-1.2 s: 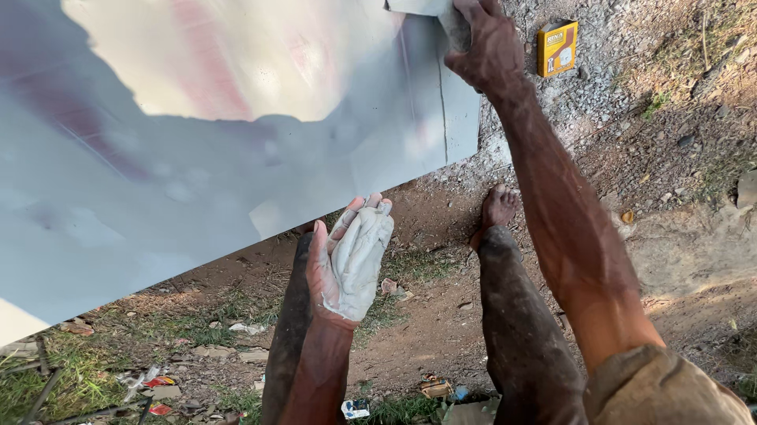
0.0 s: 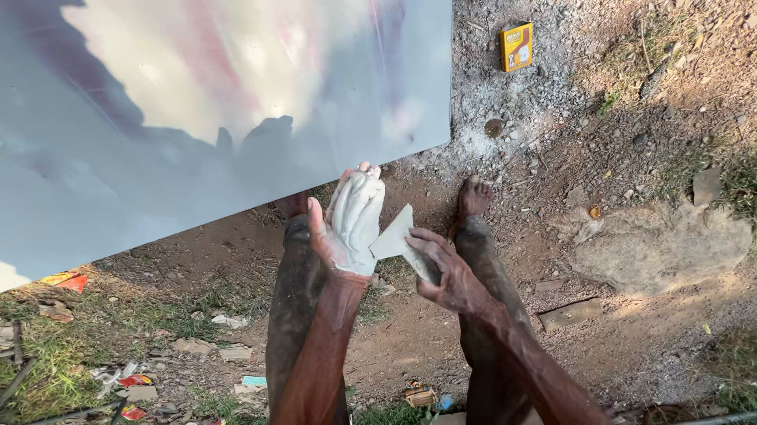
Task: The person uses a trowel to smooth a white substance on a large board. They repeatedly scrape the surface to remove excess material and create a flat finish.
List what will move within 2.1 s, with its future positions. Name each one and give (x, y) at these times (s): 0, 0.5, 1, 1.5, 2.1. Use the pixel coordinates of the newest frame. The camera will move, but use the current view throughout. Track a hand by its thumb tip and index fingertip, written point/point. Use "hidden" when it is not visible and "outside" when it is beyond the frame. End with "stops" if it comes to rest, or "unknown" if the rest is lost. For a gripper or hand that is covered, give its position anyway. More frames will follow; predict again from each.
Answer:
putty-coated scraper trowel: (403, 242) (389, 7) outside (399, 151) (489, 327)
lump of white putty: (357, 216) (349, 211) (337, 205) (331, 212) (450, 347)
left hand: (307, 198)/(349, 168) (304, 180)/(348, 162) (290, 177)/(338, 158) (292, 182)/(336, 167) (393, 270)/(505, 305)
right hand: (419, 279)/(409, 237) (380, 43)/outside outside unknown

